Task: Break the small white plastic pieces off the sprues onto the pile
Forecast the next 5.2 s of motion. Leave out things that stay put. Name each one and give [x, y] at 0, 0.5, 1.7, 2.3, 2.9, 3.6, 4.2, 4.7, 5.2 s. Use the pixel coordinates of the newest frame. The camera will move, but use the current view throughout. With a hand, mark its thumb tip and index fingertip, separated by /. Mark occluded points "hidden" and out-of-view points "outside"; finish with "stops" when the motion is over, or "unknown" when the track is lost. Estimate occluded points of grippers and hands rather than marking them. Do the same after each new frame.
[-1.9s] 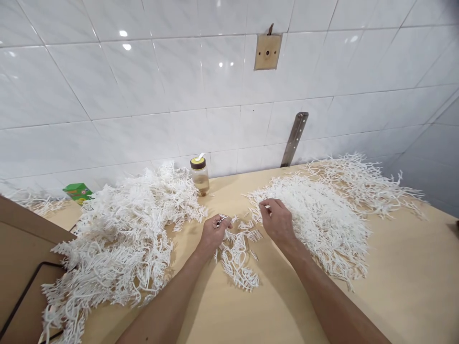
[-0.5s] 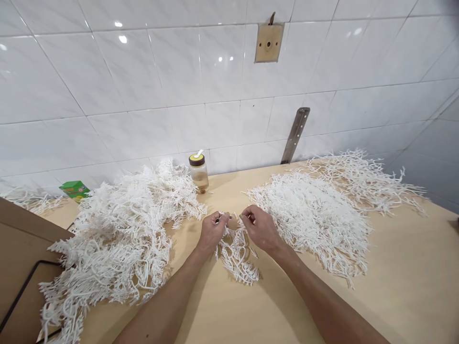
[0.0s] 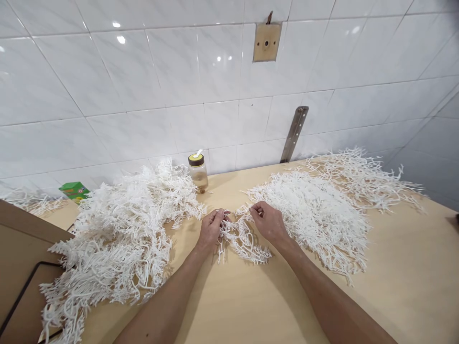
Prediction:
white plastic branched sprue: [240, 237] [239, 235] [230, 226] [226, 227] [228, 221] [235, 218] stops
left hand: [224, 209]/[230, 215] [223, 209]/[228, 213] [216, 204]/[219, 212] [228, 212]/[223, 214] [228, 214]/[223, 221] [235, 230]/[234, 213] [235, 219]/[234, 220] [226, 214]/[226, 222] [229, 213]/[228, 221]
right hand: [253, 209]/[253, 214] [269, 201]/[272, 193] [248, 216]/[245, 218] [228, 226]/[231, 229] [232, 217]/[234, 227] [238, 219]/[241, 221] [237, 223]/[241, 225] [235, 217]/[243, 225] [236, 215]/[240, 225]

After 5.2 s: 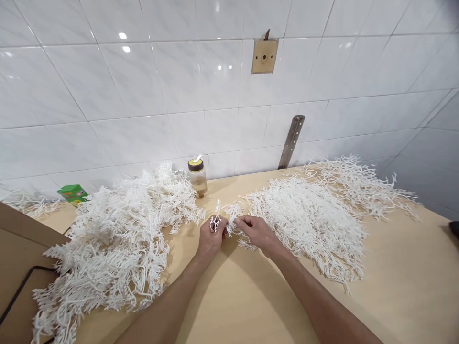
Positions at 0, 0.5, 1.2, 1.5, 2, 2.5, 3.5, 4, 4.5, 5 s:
left hand: [228, 219]/[226, 226] [226, 221]/[223, 221] [221, 215]/[219, 216] [227, 219]/[224, 227] [225, 218]/[223, 229] [216, 214]/[214, 221] [231, 219]/[234, 219] [229, 219]/[224, 227] [228, 219]/[222, 227] [232, 225]/[229, 228]
right hand: [235, 220]/[239, 231] [236, 221]/[241, 231] [237, 220]/[237, 226] [234, 223]/[232, 225] [230, 229]/[230, 232] [241, 216]/[241, 222] [235, 222]/[233, 223] [235, 222]/[235, 231] [236, 220]/[236, 230] [238, 217]/[240, 228]

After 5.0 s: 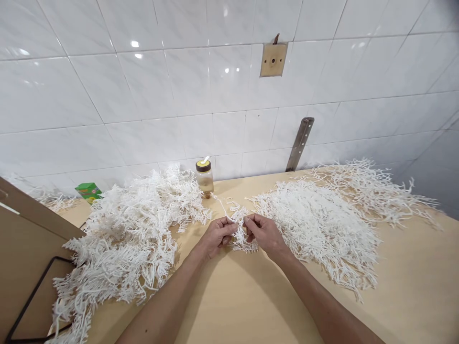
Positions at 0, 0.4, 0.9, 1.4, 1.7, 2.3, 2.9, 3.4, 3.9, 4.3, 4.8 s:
white plastic branched sprue: [240, 229] [241, 231] [238, 227] [237, 226] [236, 227] [238, 231] [233, 223] [233, 225] stops
right hand: [245, 218]/[246, 228] [246, 218]/[247, 226] [247, 219]/[247, 229] [251, 218]/[247, 217] [245, 226]/[242, 229] [255, 218]/[252, 222] [243, 225]/[239, 224] [244, 225]/[239, 226] [250, 221]/[247, 223] [265, 209]/[265, 212] [240, 227]/[242, 230]

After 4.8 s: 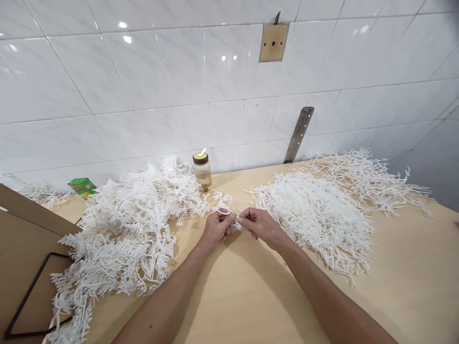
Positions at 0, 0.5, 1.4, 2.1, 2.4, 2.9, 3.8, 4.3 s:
right hand: [239, 219]/[240, 222] [238, 219]/[241, 223] [242, 218]/[243, 222] [276, 201]/[275, 193] [240, 215]/[238, 222] [240, 220]/[240, 227] [259, 207]/[256, 205] [241, 221]/[240, 226]

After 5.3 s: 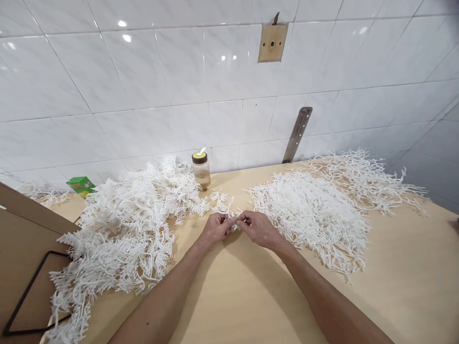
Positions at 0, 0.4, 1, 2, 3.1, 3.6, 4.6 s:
left hand: [238, 217]/[230, 229] [237, 219]/[232, 226] [234, 211]/[230, 223] [232, 211]/[230, 222] [231, 211]/[226, 222] [228, 205]/[231, 218] [240, 217]/[237, 220]
right hand: [240, 222]/[239, 226] [242, 224]/[242, 229] [275, 199]/[274, 197] [242, 210]/[245, 217] [235, 222]/[232, 227] [264, 202]/[264, 196] [245, 208]/[246, 214]

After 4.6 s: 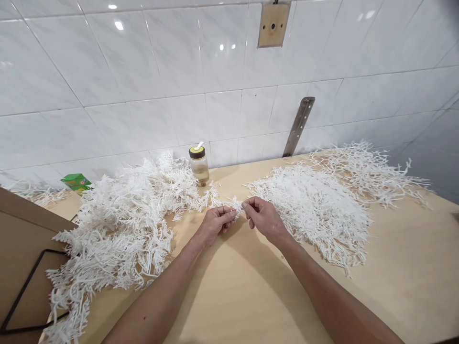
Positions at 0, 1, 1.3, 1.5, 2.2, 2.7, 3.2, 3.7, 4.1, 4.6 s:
left hand: [238, 212]/[236, 216] [229, 209]/[232, 214] [237, 214]/[230, 214] [240, 215]/[231, 215] [236, 216]/[236, 203] [236, 209]/[229, 210] [236, 215]/[238, 212] [239, 218]/[240, 219] [239, 221]/[236, 226] [237, 212]/[234, 217]
right hand: [243, 204]/[245, 210] [243, 210]/[244, 215] [242, 210]/[243, 215] [243, 209]/[245, 214] [244, 212]/[244, 215] [242, 214]/[242, 215] [244, 210]/[243, 214] [243, 210]/[244, 215] [246, 209]/[244, 213] [247, 206]/[243, 207]

